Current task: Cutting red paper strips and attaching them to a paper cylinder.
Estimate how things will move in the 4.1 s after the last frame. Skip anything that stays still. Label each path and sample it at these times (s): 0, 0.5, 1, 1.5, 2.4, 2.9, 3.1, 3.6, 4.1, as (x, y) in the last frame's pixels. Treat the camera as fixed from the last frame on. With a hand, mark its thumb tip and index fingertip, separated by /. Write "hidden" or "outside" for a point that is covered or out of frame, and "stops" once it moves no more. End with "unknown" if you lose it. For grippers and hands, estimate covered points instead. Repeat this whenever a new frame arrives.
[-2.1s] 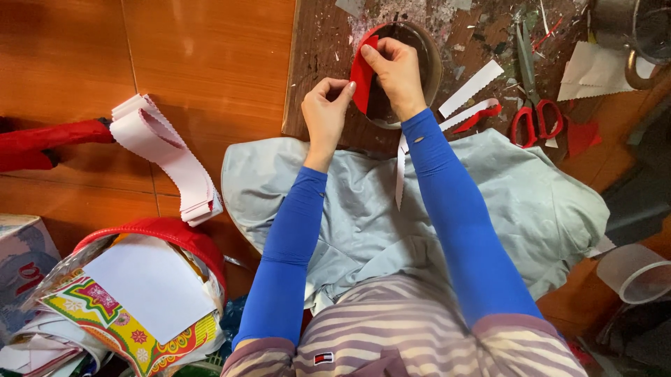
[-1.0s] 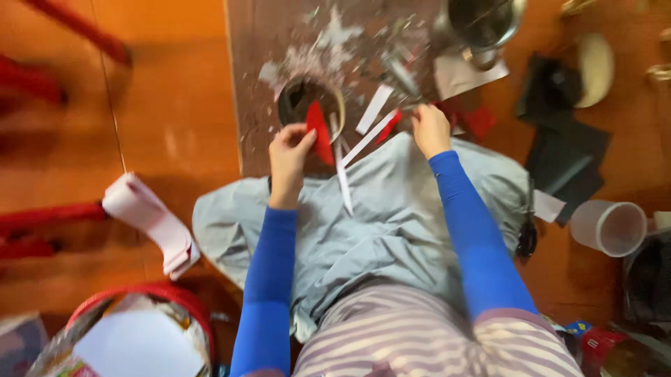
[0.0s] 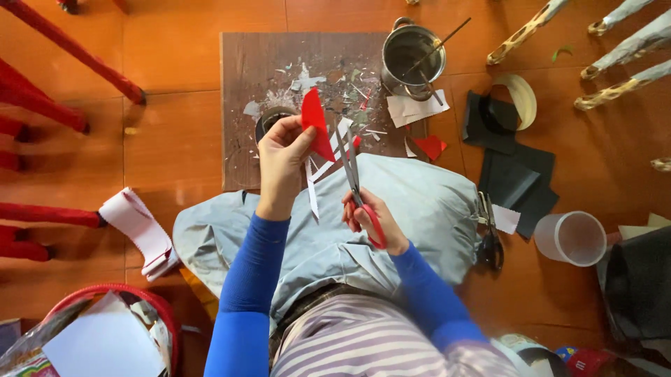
curved red paper piece: (316, 124) (319, 133) (321, 140) (320, 140) (347, 161) (348, 160) (335, 157) (257, 169) (254, 162)
red-handled scissors: (356, 194) (347, 204) (344, 204) (344, 202) (357, 201) (360, 199) (361, 183) (380, 129) (352, 122)
left hand: (308, 129)/(305, 120) (311, 137)/(308, 130) (314, 143)/(310, 137) (314, 143)/(310, 136) (341, 165)/(337, 157) (343, 162)/(340, 156) (330, 159)/(327, 153) (251, 169)/(249, 167) (247, 160)/(247, 160)
right hand: (353, 210)/(343, 200) (344, 222)/(333, 199) (333, 217)/(333, 200) (332, 214)/(335, 204) (347, 209)/(345, 199) (346, 204)/(348, 197) (354, 185)/(354, 177) (376, 141)/(378, 131) (261, 155)/(261, 156)

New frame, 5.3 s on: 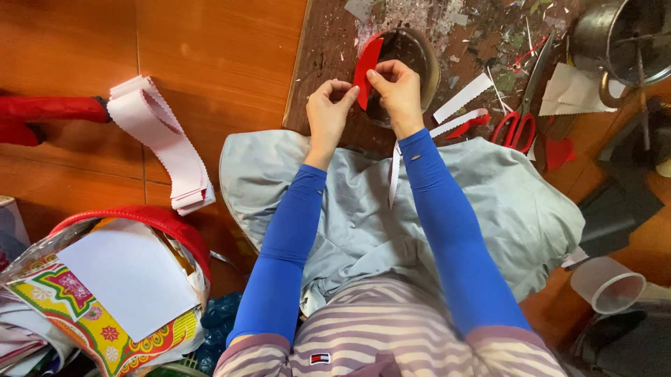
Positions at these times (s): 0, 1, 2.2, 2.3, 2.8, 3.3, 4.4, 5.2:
curved red paper piece: (366, 69) (364, 73) (437, 167) (450, 177) (486, 220) (504, 231) (462, 187) (436, 156)
red-handled scissors: (523, 108) (523, 108) (547, 122) (530, 139) (489, 290) (496, 281) (555, 157) (562, 117)
left hand: (355, 87)/(353, 89) (356, 87)/(353, 90) (436, 162)/(435, 142) (450, 174)/(449, 153) (488, 218)/(490, 199) (507, 229)/(509, 209) (462, 192)/(457, 165) (435, 163)/(433, 150)
right hand: (370, 70)/(373, 71) (373, 42)/(375, 47) (525, 139)/(562, 110) (507, 163)/(534, 137) (469, 293)/(453, 239) (470, 268)/(460, 240) (494, 161)/(490, 156) (533, 153)/(565, 122)

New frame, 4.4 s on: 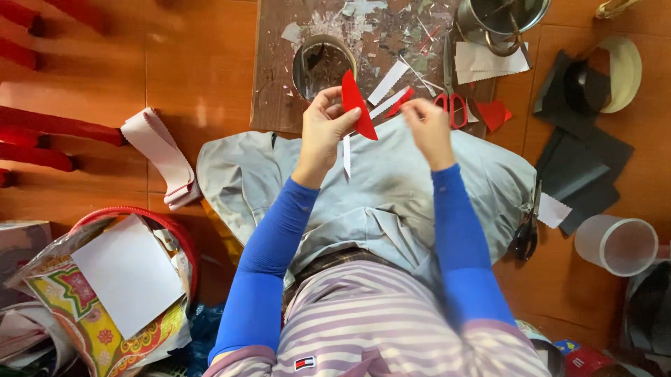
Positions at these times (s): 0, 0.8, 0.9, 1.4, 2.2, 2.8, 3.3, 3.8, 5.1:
curved red paper piece: (355, 105) (320, 81) (317, 79) (327, 93) (328, 94) (287, 114) (298, 96) (293, 101) (293, 101)
red-handled scissors: (450, 92) (437, 60) (416, 92) (364, 153) (366, 149) (446, 71) (460, 79) stops
left hand: (353, 105)/(346, 90) (324, 85)/(320, 77) (321, 82)/(318, 75) (329, 96)/(326, 86) (330, 97)/(327, 86) (284, 116)/(283, 107) (290, 95)/(287, 89) (255, 99)/(253, 98) (379, 217)/(379, 217)
right hand: (406, 109)/(404, 108) (432, 94)/(443, 65) (404, 118)/(411, 91) (355, 173)/(351, 152) (355, 164)/(354, 151) (440, 85)/(444, 74) (383, 132)/(385, 122) (389, 131)/(391, 122) (571, 206)/(597, 206)

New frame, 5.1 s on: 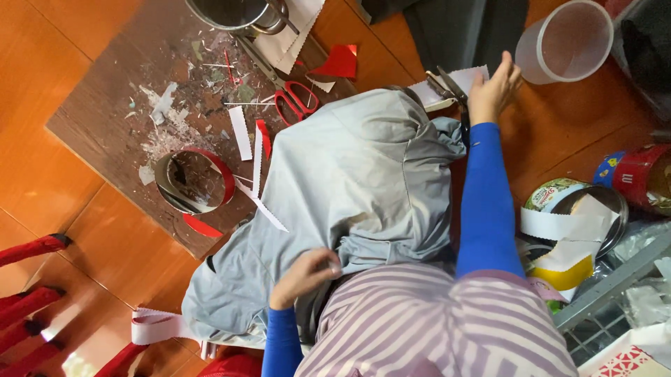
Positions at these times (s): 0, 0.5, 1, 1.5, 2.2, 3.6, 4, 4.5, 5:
long white-backed red paper strip: (457, 85) (464, 67) (393, 34) (351, 75) (408, 43) (481, 107) (481, 105) (499, 112) (491, 131)
left hand: (332, 266)/(333, 261) (303, 268)/(312, 258) (297, 251)/(300, 233) (224, 261)/(235, 256) (207, 254)/(212, 247) (193, 246)/(208, 254) (210, 247)/(198, 236) (217, 251)/(208, 239) (214, 252)/(210, 245)
right hand: (476, 74)/(495, 55) (485, 59)/(491, 59) (416, 53)/(427, 56) (376, 59)/(382, 56) (452, 47)/(464, 35) (457, 74)/(460, 84) (484, 112)/(489, 102) (476, 105)/(485, 96) (452, 111)/(453, 94)

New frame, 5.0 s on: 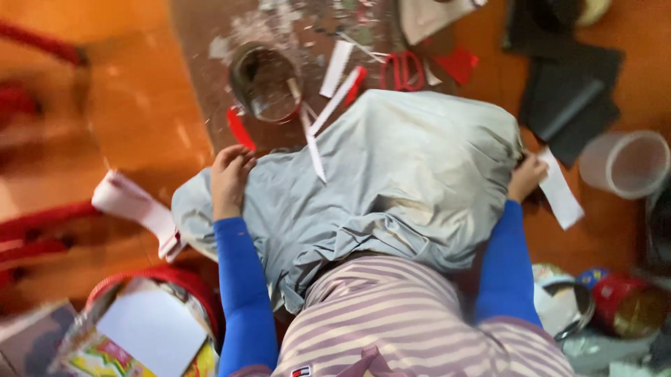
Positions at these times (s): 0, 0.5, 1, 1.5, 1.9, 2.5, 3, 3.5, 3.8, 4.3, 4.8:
paper cylinder with red and black covering: (265, 82) (265, 82) (265, 82) (265, 82) (265, 82) (265, 82) (276, 87) (299, 89) (261, 82) (164, 125) (173, 138)
short white paper piece with zigzag edges: (430, 13) (430, 13) (430, 13) (430, 13) (430, 13) (430, 13) (430, 13) (430, 13) (430, 13) (430, 13) outside
left hand: (240, 158)/(240, 149) (249, 158)/(250, 152) (247, 157)/(250, 151) (251, 157)/(254, 150) (251, 155)/(253, 149) (248, 155)/(250, 149) (296, 135)/(290, 117) (286, 131)/(285, 125) (262, 134)/(263, 126) (230, 131)/(207, 123) (262, 139)/(242, 135)
right hand: (516, 164)/(528, 150) (508, 137)/(518, 122) (550, 155)/(564, 142) (542, 142)/(548, 136) (569, 153)/(573, 150) (425, 122)/(425, 114) (420, 125)/(420, 115) (417, 125)/(419, 114) (418, 124)/(420, 114) (408, 114)/(414, 107) (423, 19)/(432, 2)

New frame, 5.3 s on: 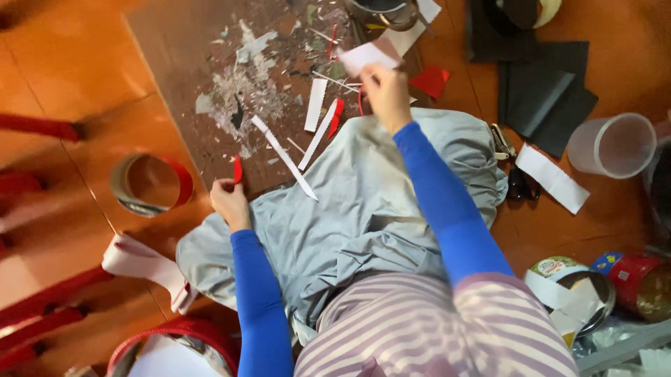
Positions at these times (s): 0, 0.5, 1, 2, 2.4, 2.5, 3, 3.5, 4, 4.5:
curved red paper piece: (238, 170) (274, 199) (299, 188) (284, 193) (283, 194) (284, 195) (280, 193) (279, 192) (280, 194) (280, 201)
short white paper piece with zigzag edges: (367, 58) (291, 171) (277, 184) (269, 184) (270, 183) (270, 183) (273, 185) (272, 186) stops
left hand: (239, 183)/(233, 184) (274, 201)/(259, 190) (292, 205)/(276, 189) (281, 193)/(281, 186) (282, 194)/(280, 186) (282, 195)/(280, 187) (278, 193)/(277, 187) (279, 191)/(278, 186) (281, 192)/(275, 181) (274, 191)/(269, 178)
right hand: (365, 75)/(364, 75) (309, 176)/(306, 173) (303, 190)/(301, 189) (291, 194)/(295, 188) (289, 195)/(295, 191) (290, 195)/(296, 191) (294, 205)/(302, 170) (289, 210)/(295, 176) (292, 201)/(295, 185) (292, 210)/(293, 191)

